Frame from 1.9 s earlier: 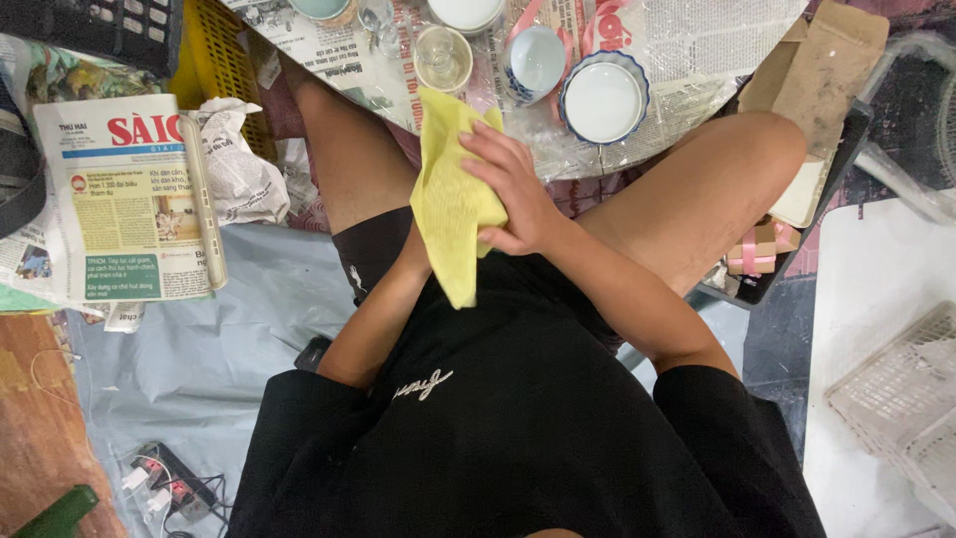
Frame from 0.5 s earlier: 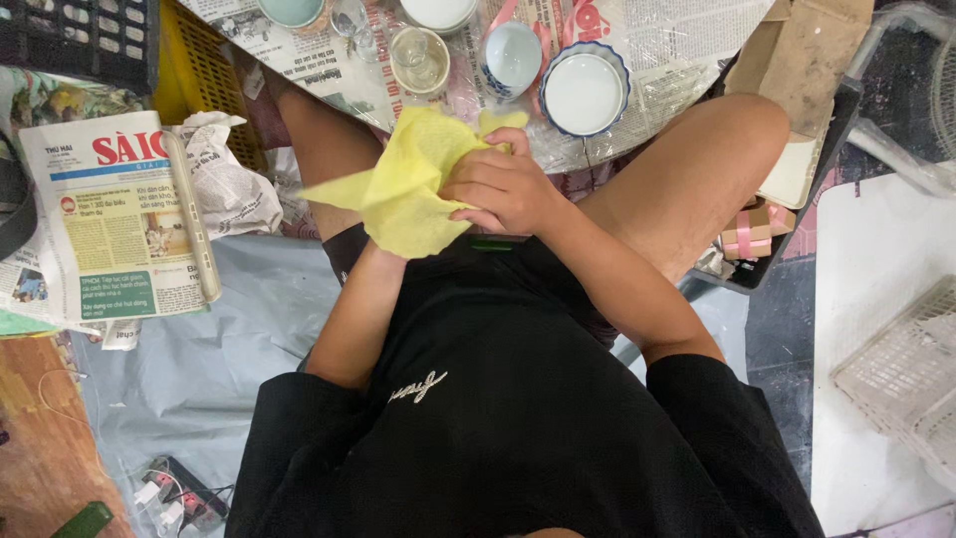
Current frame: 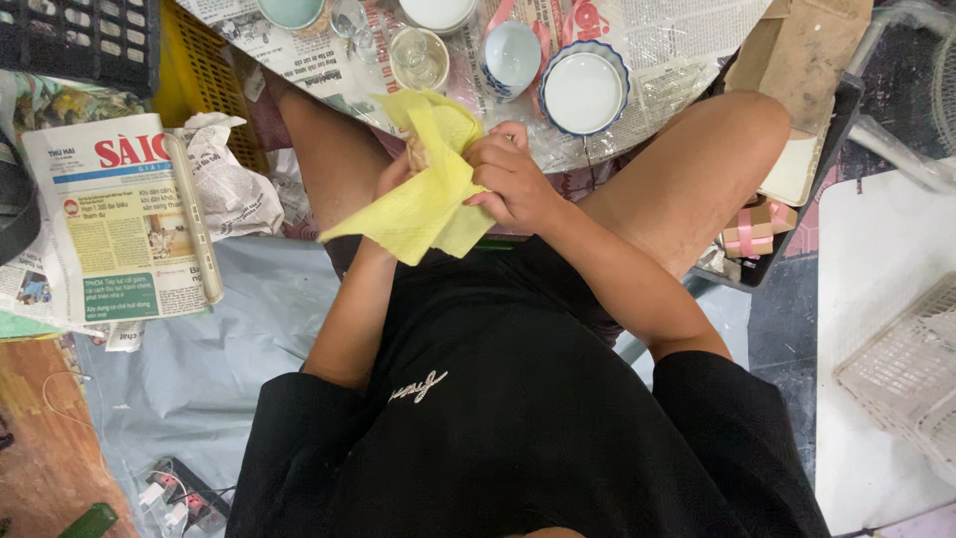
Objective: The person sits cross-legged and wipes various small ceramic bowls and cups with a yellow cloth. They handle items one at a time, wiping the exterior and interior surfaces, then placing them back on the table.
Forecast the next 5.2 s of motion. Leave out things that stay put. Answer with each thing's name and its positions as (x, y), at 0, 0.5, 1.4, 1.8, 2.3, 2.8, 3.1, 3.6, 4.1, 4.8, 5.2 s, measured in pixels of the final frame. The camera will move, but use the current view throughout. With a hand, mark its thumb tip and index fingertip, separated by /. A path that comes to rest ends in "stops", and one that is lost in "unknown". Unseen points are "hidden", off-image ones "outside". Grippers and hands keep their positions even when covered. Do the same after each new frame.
yellow cloth: (426, 182) (439, 175) (526, 86) (549, 64) (543, 59) (548, 66) (546, 85) (543, 55) (433, 140) (482, 152) (461, 156)
small white and orange cup: (417, 154) (440, 146) outside outside outside outside outside outside outside outside hidden
blue and white checkered cup: hidden hidden outside outside outside outside outside (444, 123) (402, 201) (446, 167) (422, 169)
left hand: (437, 160)/(442, 126) (469, 164)/(429, 122) outside (538, 7)/outside outside outside outside (415, 40)/(435, 55) (367, 137)/(394, 170) (415, 160)/(448, 145) (394, 159)/(450, 155)
right hand: (460, 201)/(475, 187) (487, 180)/(490, 178) (629, 95)/(604, 119) (648, 78)/(610, 110) (657, 78)/(612, 108) (666, 68)/(612, 101) (631, 77)/(608, 120) (615, 82)/(585, 65) (448, 232)/(432, 193) (443, 232)/(440, 184) (451, 226)/(448, 204)

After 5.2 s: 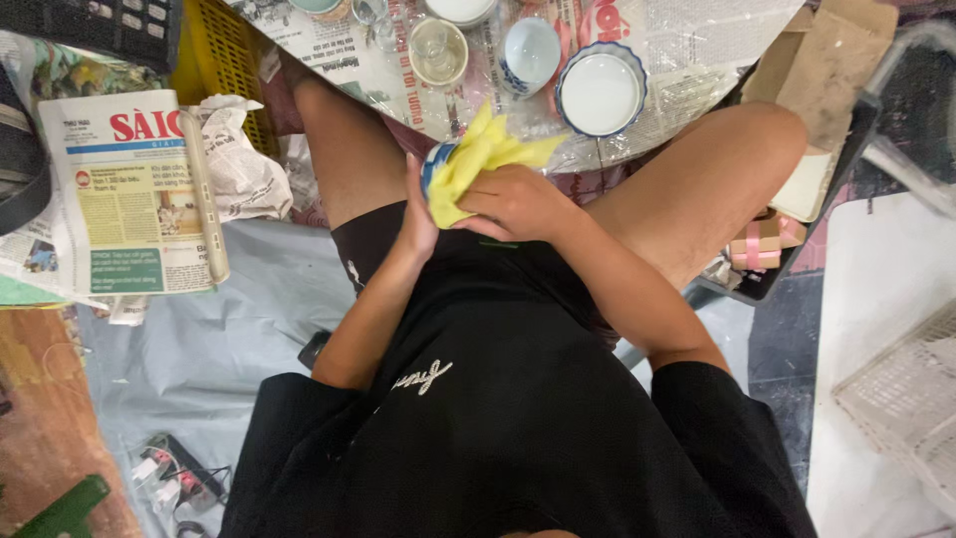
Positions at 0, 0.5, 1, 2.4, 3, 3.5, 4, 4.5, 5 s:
yellow cloth: (475, 161) (491, 162) (492, 174) (475, 144) (483, 142) (498, 130) (475, 140) (491, 132) (510, 148)
blue and white checkered cup: (436, 170) (458, 181) (465, 175) (441, 159) (459, 156) (464, 144) (440, 163) (461, 155) (468, 172)
left hand: (409, 161)/(465, 158) (443, 182)/(461, 166) (454, 209)/(449, 140) (437, 189)/(431, 131) (473, 194)/(439, 123) (415, 166)/(443, 122) (438, 192)/(437, 124) (476, 196)/(446, 123) (481, 210)/(456, 152)
right hand: (462, 230)/(461, 208) (455, 236)/(455, 212) (459, 239)/(451, 192) (466, 207)/(470, 192) (485, 186)/(482, 186) (484, 188)/(486, 180) (473, 204)/(480, 198) (481, 191)/(483, 185) (531, 154)/(504, 147)

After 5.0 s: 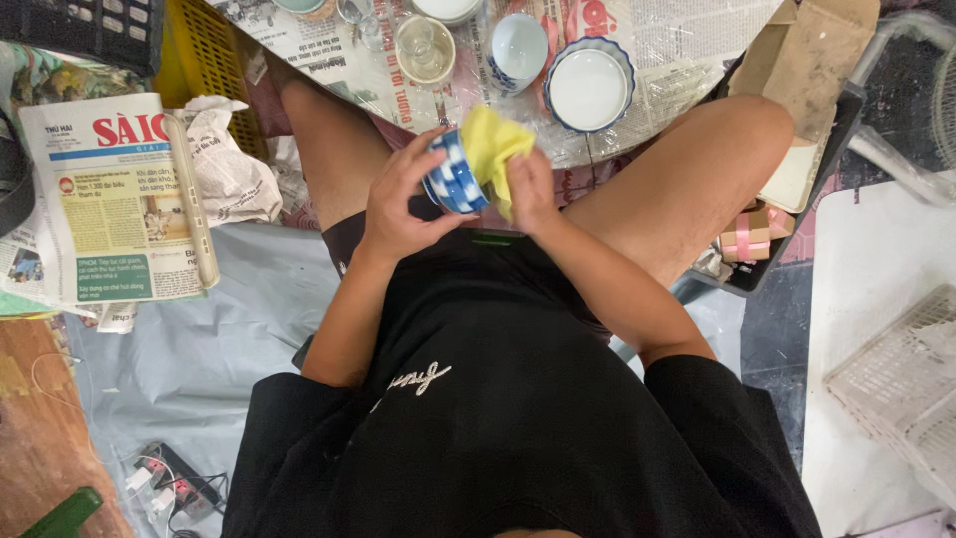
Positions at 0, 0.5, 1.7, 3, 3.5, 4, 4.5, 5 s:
yellow cloth: (494, 149) (417, 140) (481, 175) (486, 162) (473, 183) (500, 150) (485, 156) (493, 192)
blue and white checkered cup: (454, 173) hidden (459, 174) (473, 158) (482, 143) (466, 172) (466, 148) (470, 159)
left hand: (467, 211)/(441, 153) (458, 206)/(439, 154) (453, 186)/(467, 144) (465, 190)/(472, 131) (477, 188)/(478, 126) (450, 158)/(472, 155) (472, 183)/(468, 114) (484, 204)/(477, 128)
right hand: (516, 155)/(489, 149) (473, 260)/(431, 166) (454, 223)/(451, 203) (477, 191)/(471, 197) (496, 162)/(480, 178) (469, 202)/(469, 195) (485, 161)/(479, 175) (490, 155)/(474, 175)

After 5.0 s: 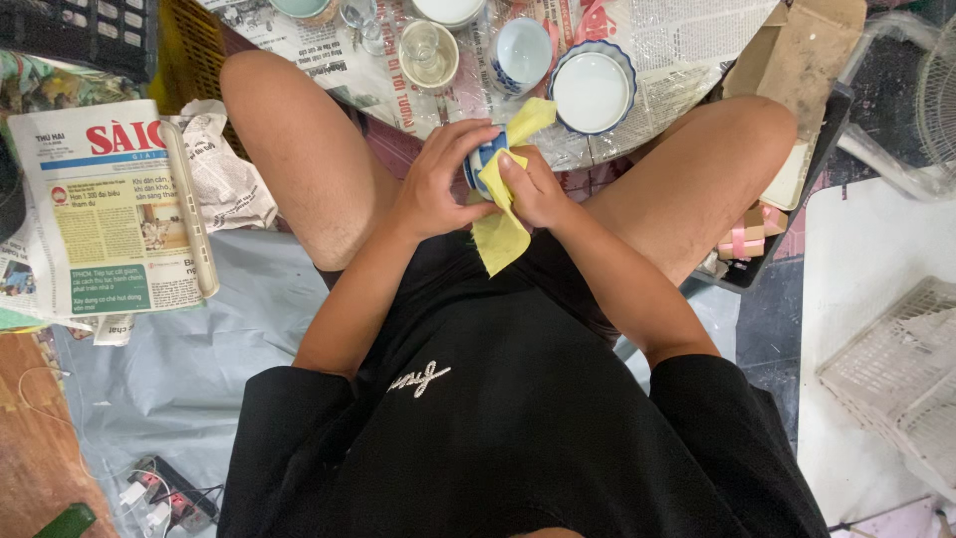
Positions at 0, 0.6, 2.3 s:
yellow cloth: (505, 194) (469, 158) (651, 148)
blue and white checkered cup: (484, 161) (466, 138) outside
left hand: (498, 206)/(494, 130) (481, 193)/(468, 110) outside
right hand: (503, 158)/(485, 178) (492, 187)/(485, 166) (738, 67)/(715, 77)

